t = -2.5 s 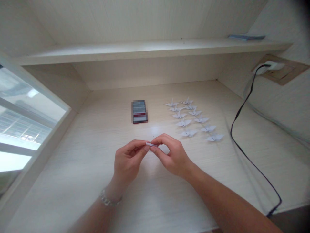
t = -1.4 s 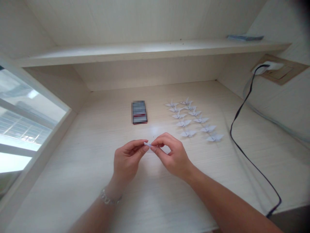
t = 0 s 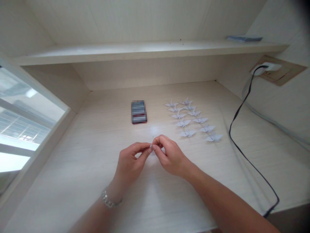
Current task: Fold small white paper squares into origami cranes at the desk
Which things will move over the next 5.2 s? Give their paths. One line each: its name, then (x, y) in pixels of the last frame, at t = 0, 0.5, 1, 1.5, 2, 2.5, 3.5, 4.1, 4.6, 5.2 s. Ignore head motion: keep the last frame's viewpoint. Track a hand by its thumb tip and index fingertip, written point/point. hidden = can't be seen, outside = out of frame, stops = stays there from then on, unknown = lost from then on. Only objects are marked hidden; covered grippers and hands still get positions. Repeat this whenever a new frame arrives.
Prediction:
left hand: (151, 151)/(153, 147) (150, 151)/(153, 148) (150, 151)/(153, 148) (152, 152)/(153, 149) (152, 152)/(154, 150) (149, 149)/(149, 147) (148, 147)/(149, 149) (147, 146)/(147, 149) (149, 148)/(149, 149) (148, 149)/(149, 152)
right hand: (155, 147)/(153, 148) (154, 147)/(153, 148) (155, 147)/(153, 147) (154, 147)/(151, 147) (154, 146)/(151, 148) (151, 150)/(150, 150) (150, 151)/(150, 154) (150, 149)/(151, 153) (152, 146)/(154, 152) (152, 150)/(155, 156)

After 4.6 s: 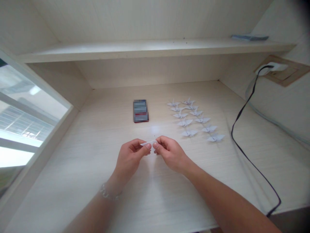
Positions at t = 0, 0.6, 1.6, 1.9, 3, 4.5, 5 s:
partly folded white paper square: (151, 144) (151, 147) (153, 147) (152, 147) (157, 135) (151, 140) (151, 143)
left hand: (151, 146)/(150, 148) (150, 148)/(150, 150) (152, 149)/(153, 152) (153, 150)/(153, 154) (143, 141)/(143, 148) (149, 138)/(149, 142) (150, 137)/(150, 141)
right hand: (154, 145)/(155, 151) (153, 148)/(156, 154) (153, 145)/(154, 150) (153, 147)/(153, 152) (159, 136)/(161, 141) (153, 137)/(154, 142) (150, 139)/(153, 145)

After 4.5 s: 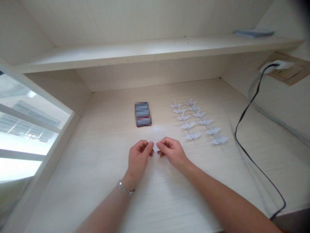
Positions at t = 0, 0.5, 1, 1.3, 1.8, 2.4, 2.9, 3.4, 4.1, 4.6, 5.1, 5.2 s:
partly folded white paper square: (155, 147) (156, 149) (153, 147) (151, 141) (150, 136) (150, 138) (150, 139) (149, 142) stops
left hand: (153, 144)/(154, 148) (155, 144)/(155, 147) (151, 142)/(151, 141) (148, 141)/(145, 134) (149, 141)/(147, 136) (150, 143)/(147, 138) (150, 144)/(148, 139) (147, 142)/(148, 139) (145, 140)/(145, 138) (146, 140)/(141, 135) stops
right hand: (158, 144)/(159, 148) (155, 146)/(158, 151) (154, 146)/(154, 151) (152, 141)/(151, 140) (153, 138)/(152, 133) (153, 141)/(152, 136) (153, 141)/(154, 136) (151, 146)/(152, 143) (150, 147)/(152, 145) (151, 145)/(154, 144) (150, 145)/(151, 141) (150, 146)/(151, 146)

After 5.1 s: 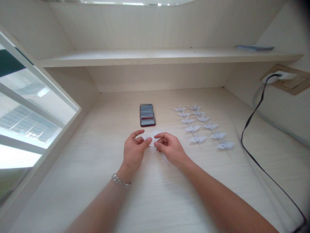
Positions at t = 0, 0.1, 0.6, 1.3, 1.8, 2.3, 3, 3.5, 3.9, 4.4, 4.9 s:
left hand: (152, 139)/(145, 131) (152, 138)/(145, 132) (155, 141)/(148, 132) stops
right hand: (155, 143)/(156, 139) (154, 144)/(155, 145) (155, 142)/(157, 146) (156, 139)/(158, 144) (157, 138)/(159, 144) (157, 140)/(158, 146) (158, 140)/(158, 143) (157, 138)/(158, 143) (157, 138)/(159, 145) (156, 138)/(159, 143) (154, 144)/(158, 149)

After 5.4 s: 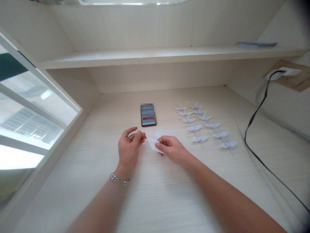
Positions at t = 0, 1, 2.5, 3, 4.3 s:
partly folded white paper square: (154, 142) (152, 138) (154, 141) (154, 138) (156, 136)
left hand: (143, 133)/(138, 129) (147, 137)/(140, 130) (152, 141)/(149, 137) (154, 141)/(148, 136) (148, 136)/(149, 134)
right hand: (155, 145)/(158, 149) (157, 140)/(157, 146) (158, 145)/(158, 146) (153, 146)/(154, 138) (161, 135)/(161, 140)

